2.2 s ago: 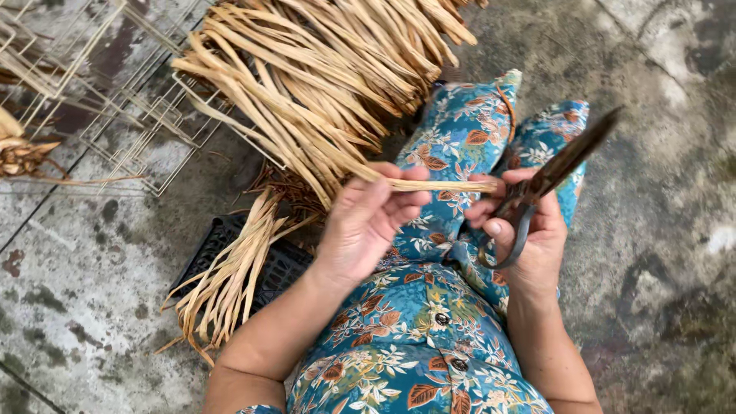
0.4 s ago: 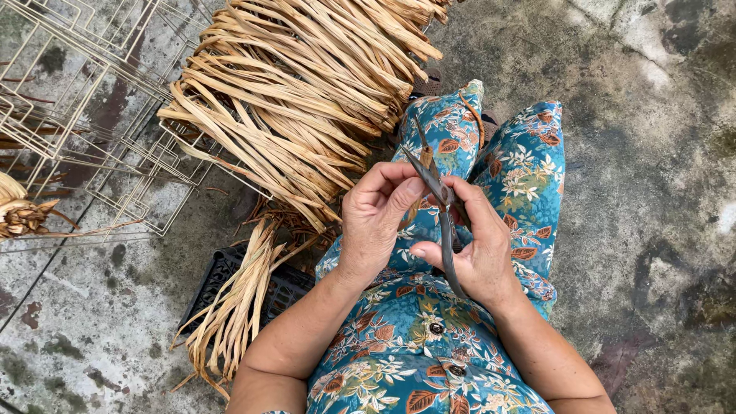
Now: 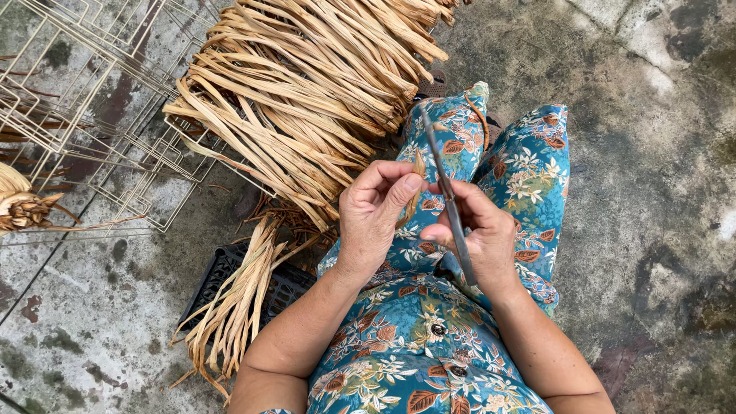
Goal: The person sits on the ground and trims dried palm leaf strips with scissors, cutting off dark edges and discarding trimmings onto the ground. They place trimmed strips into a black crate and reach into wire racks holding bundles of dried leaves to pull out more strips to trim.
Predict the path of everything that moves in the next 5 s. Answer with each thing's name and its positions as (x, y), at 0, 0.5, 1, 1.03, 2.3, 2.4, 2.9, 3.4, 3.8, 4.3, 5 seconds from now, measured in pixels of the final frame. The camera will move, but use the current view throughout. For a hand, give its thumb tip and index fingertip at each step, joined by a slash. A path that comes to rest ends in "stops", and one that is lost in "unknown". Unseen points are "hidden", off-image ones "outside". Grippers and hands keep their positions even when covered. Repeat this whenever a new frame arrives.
large dark metal scissors: (449, 200) (592, 183) (606, 249) (603, 245) (550, 187) (548, 189) (575, 182) (560, 183) (531, 188) (532, 188) (605, 170)
thin dried tan leaf strip: (409, 207) (456, 214) (472, 246) (472, 246) (455, 250) (431, 242) (297, 208) (176, 297) hidden hidden hidden
left hand: (414, 183)/(417, 173) (443, 243)/(460, 246) (332, 160)/(341, 144) (339, 163)/(347, 145) (452, 246)/(453, 216) (461, 266)/(467, 239) (290, 226)/(287, 218) (170, 313)/(160, 309) (256, 205)/(259, 197) (243, 154)/(243, 153) (389, 229)/(394, 224)
right hand: (419, 234)/(437, 184) (542, 199)/(563, 170) (595, 277)/(593, 227) (591, 279)/(589, 224) (534, 210)/(533, 177) (535, 213)/(534, 179) (562, 208)/(562, 183) (544, 207)/(548, 184) (519, 212)/(521, 184) (520, 212)/(519, 185) (536, 218)/(566, 158)

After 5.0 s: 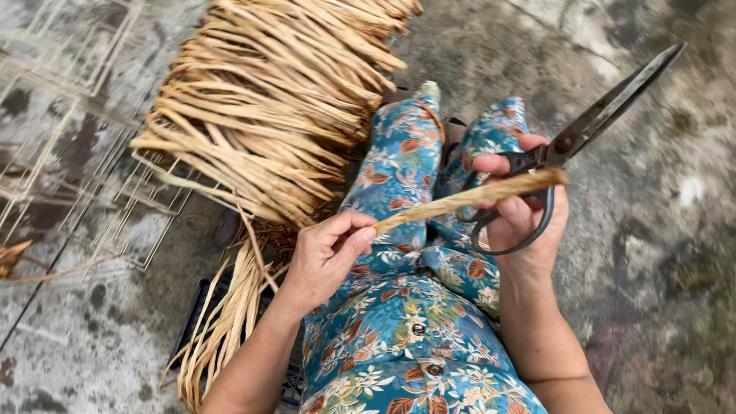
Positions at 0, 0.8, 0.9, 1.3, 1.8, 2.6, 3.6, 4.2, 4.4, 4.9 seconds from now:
large dark metal scissors: (557, 151) (517, 179) (487, 208) (448, 209) (476, 213) (586, 183) (430, 220) (521, 179) (521, 192) (534, 205)
long dried tan leaf strip: (385, 225) (421, 240) (416, 239) (413, 240) (423, 242) (459, 261) (403, 252) (435, 229) (451, 220) (248, 249)
left hand: (370, 232)/(374, 227) (437, 204)/(440, 189) (424, 199)/(429, 186) (420, 194)/(421, 186) (436, 195)/(438, 185) (288, 225)/(251, 215) (370, 207)/(366, 196) (436, 224)/(428, 194) (450, 254)/(444, 226) (245, 264)/(245, 256)
right hand: (502, 202)/(522, 144) (469, 219)/(489, 167) (449, 235)/(471, 173) (418, 250)/(448, 185) (441, 237)/(465, 193) (558, 200)/(569, 168) (418, 259)/(426, 201) (500, 202)/(507, 178) (499, 200)/(511, 180) (520, 196)/(526, 167)

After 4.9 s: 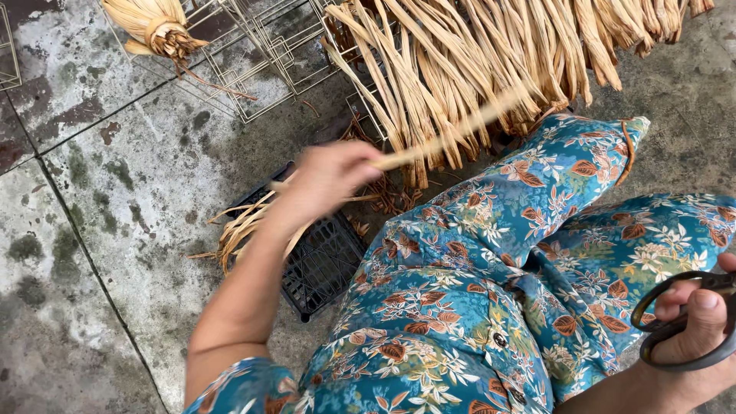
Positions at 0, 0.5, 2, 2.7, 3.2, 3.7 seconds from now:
large dark metal scissors: (704, 308) (707, 303) (604, 236) (584, 263) (612, 263) (603, 270)
long dried tan leaf strip: (385, 163) (184, 223) hidden hidden hidden hidden
wide greenish-tan dried leaf strip: (361, 90) (361, 90) (496, 255) (514, 286) (535, 274) (552, 269)
left hand: (375, 175)/(377, 168) (233, 204)/(225, 191) (493, 259)/(485, 245) (561, 198)/(581, 173) (594, 214)/(601, 196) (611, 252)/(603, 231)
right hand: (701, 290)/(720, 267) (707, 291)/(714, 270) (573, 273)/(579, 232) (527, 270)/(557, 243) (558, 280)/(599, 235) (553, 293)/(606, 240)

